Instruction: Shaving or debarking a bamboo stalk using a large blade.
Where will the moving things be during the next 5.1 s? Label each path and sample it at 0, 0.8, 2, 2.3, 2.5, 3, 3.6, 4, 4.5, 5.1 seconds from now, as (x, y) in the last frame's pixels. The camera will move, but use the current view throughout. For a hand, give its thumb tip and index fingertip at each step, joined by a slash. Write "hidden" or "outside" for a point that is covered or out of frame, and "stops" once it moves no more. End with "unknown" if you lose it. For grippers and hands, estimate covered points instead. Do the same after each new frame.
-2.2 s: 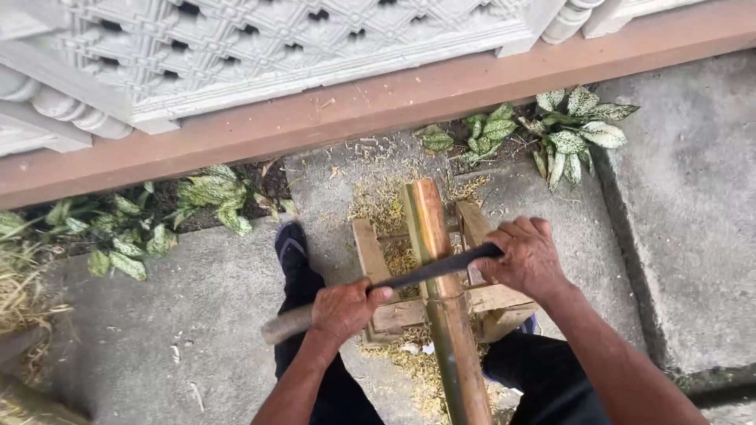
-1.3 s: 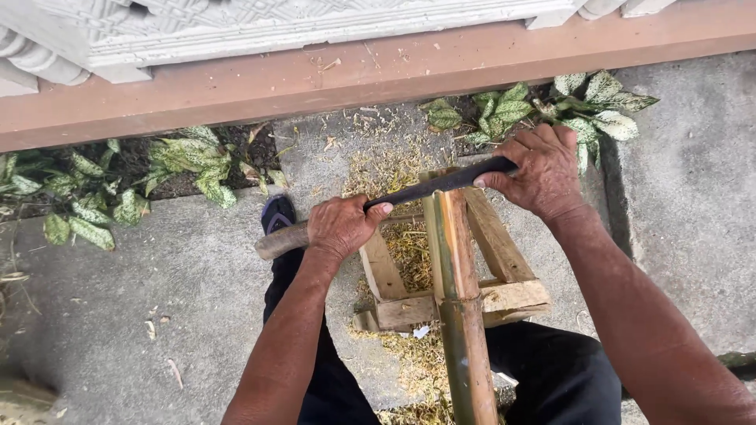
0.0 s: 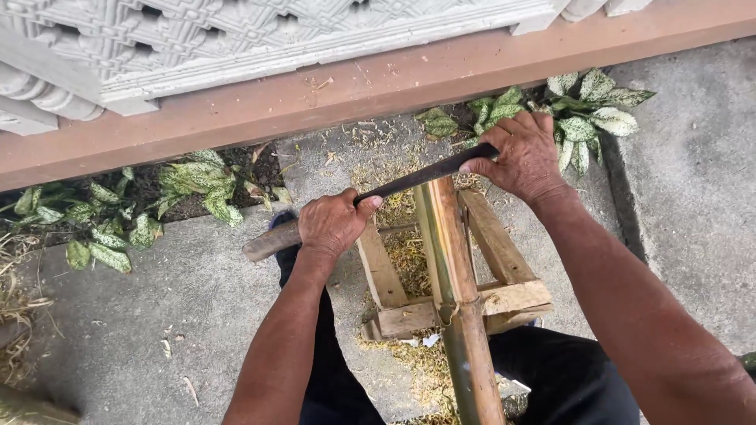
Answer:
machete with wooden handle: (387, 190) (388, 209) (391, 253) (381, 192) (383, 185) (402, 220) (412, 292) (391, 183) (391, 212) (392, 227)
left hand: (380, 200)/(356, 210) (379, 222)/(355, 233) (386, 258)/(358, 273) (379, 197)/(351, 209) (380, 191)/(353, 207) (407, 223)/(376, 239) (416, 294)/(389, 302) (389, 188)/(356, 203) (395, 220)/(364, 240) (389, 233)/(359, 251)
right hand: (462, 177)/(484, 153) (462, 196)/(482, 177) (472, 233)/(491, 221) (459, 175)/(476, 150) (457, 166)/(470, 139) (473, 198)/(481, 176) (487, 273)/(493, 252) (466, 171)/(483, 154) (469, 199)/(486, 184) (472, 207)/(486, 191)

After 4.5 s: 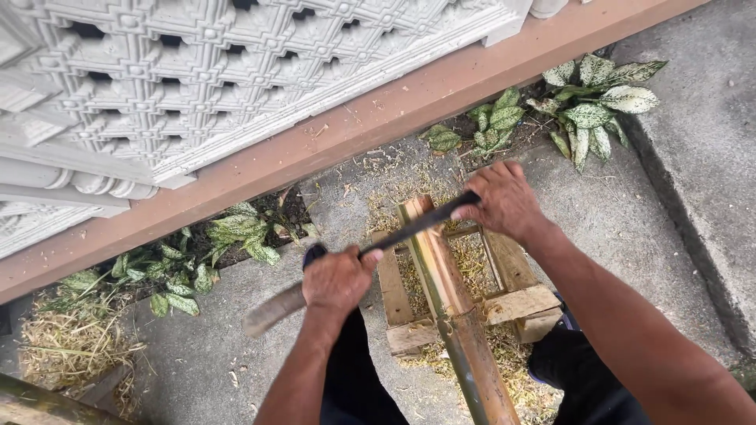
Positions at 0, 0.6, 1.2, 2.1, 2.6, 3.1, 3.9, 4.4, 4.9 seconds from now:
machete with wooden handle: (380, 246) (382, 259) (386, 305) (377, 245) (379, 242) (392, 254) (397, 264) (383, 269) (374, 270)
left hand: (380, 255)/(359, 276) (379, 267)/(357, 286) (379, 303)/(357, 316) (371, 262)/(350, 277) (378, 257)/(356, 275) (392, 266)/(368, 282) (393, 280)/(374, 289) (384, 285)/(362, 300) (374, 279)/(353, 292)
right hand: (454, 220)/(475, 201) (456, 229)/(474, 209) (458, 271)/(474, 246) (441, 220)/(463, 200) (451, 216)/(468, 196) (464, 226)/(476, 207) (472, 250)/(488, 230) (463, 255)/(482, 238) (450, 246)/(469, 226)

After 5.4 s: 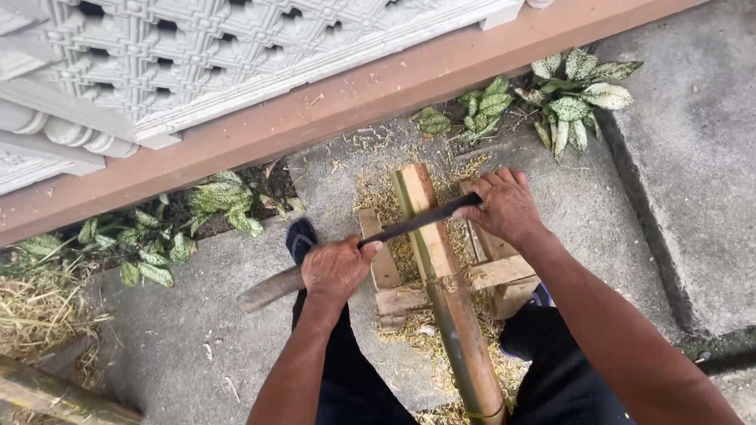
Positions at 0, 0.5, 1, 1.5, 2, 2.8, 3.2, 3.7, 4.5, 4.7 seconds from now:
machete with wooden handle: (382, 237) (383, 249) (383, 275) (385, 289) (376, 228) (394, 236) (414, 228) (414, 250) (419, 256) (419, 276)
left hand: (382, 245)/(357, 262) (381, 261)/(357, 278) (376, 281)/(357, 287) (380, 289)/(357, 300) (370, 242)/(350, 255) (382, 262)/(369, 268) (407, 256)/(387, 264) (411, 272)/(383, 279) (409, 280)/(388, 285) (400, 278)/(382, 279)
right hand: (457, 221)/(477, 202) (459, 233)/(476, 214) (455, 247)/(474, 226) (461, 265)/(482, 241) (440, 208)/(467, 189) (509, 250)/(530, 207) (613, 310)/(633, 285) (646, 301)/(652, 280) (639, 298)/(643, 278) (627, 297)/(632, 278)

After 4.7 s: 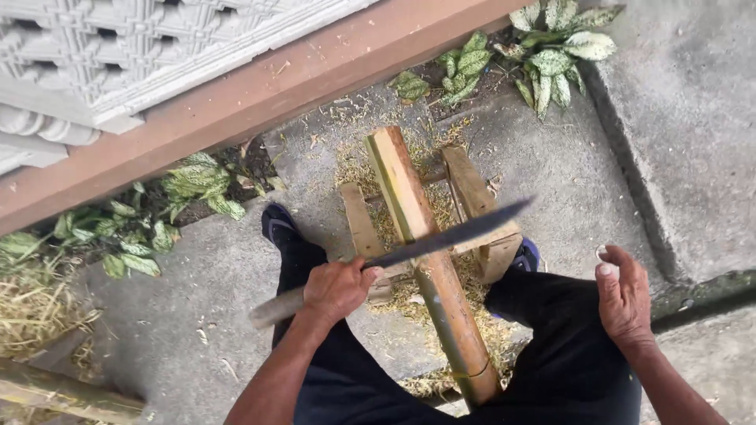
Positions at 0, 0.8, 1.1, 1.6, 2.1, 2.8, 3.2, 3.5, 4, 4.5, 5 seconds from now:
machete with wooden handle: (392, 257) (374, 261) (374, 272) (369, 260) (357, 258) (361, 307) (364, 254) (368, 262) (368, 291) (369, 272) (363, 236)
left hand: (372, 260)/(355, 262) (353, 265)/(338, 272) (351, 274)/(336, 278) (348, 276)/(333, 279) (341, 271)/(323, 279) (346, 301)/(331, 303) (352, 255)/(333, 264) (356, 272)/(337, 282) (359, 308)/(346, 316) (353, 303)/(338, 301) (339, 246)/(347, 230)
right hand: (601, 267)/(608, 248) (596, 279)/(608, 260) (590, 279)/(601, 259) (470, 255)/(487, 209) (435, 234)/(446, 209) (437, 276)/(449, 250) (441, 222)/(449, 204) (442, 241)/(447, 217) (457, 260)/(472, 227) (423, 280)/(429, 263) (443, 211)/(427, 185)

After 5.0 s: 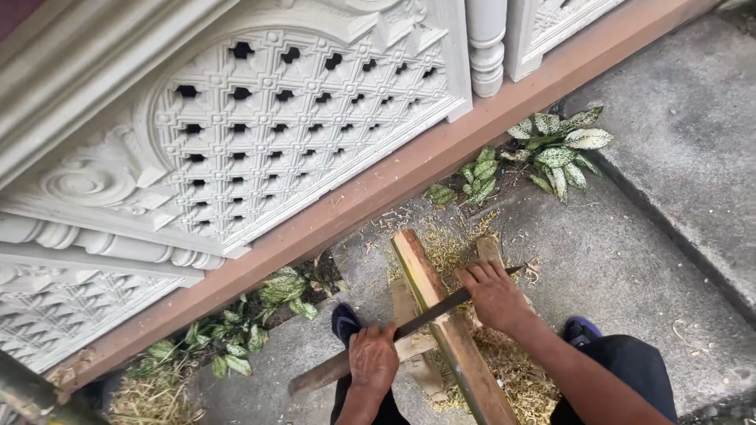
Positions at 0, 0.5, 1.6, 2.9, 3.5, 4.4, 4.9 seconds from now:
machete with wooden handle: (408, 329) (399, 319) (386, 254) (385, 248) (383, 247) (383, 246) (395, 260)
left hand: (386, 342)/(392, 325) (368, 339)/(347, 333) (350, 273)/(336, 276) (353, 278)/(336, 279) (349, 285)/(338, 288) (356, 291)/(343, 299) (360, 291)/(350, 291)
right hand: (481, 296)/(461, 273) (462, 285)/(461, 277) (442, 234)/(441, 229) (437, 237)/(439, 219) (432, 217)/(436, 212) (420, 204)/(429, 205) (421, 215)/(428, 213)

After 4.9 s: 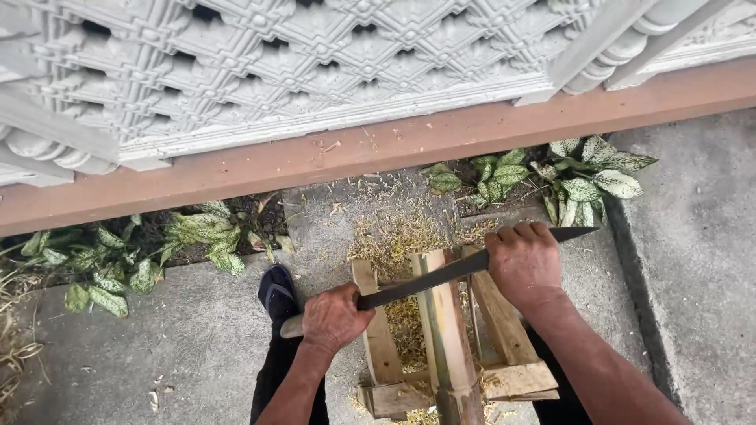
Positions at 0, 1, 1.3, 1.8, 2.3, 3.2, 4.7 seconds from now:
machete with wooden handle: (432, 280) (434, 255) (429, 251) (431, 271) (431, 280) (424, 240) (420, 264)
left hand: (370, 298)/(355, 291) (377, 285)/(355, 279) (382, 280)/(355, 280) (378, 288)/(355, 289) (378, 288)/(355, 289) (372, 276)/(352, 263) (381, 295)/(358, 309)
right hand: (490, 243)/(497, 243) (496, 231)/(502, 239) (499, 241)/(498, 241) (499, 241)/(500, 236) (501, 241)/(501, 239) (496, 219)/(501, 227) (475, 266)/(480, 253)

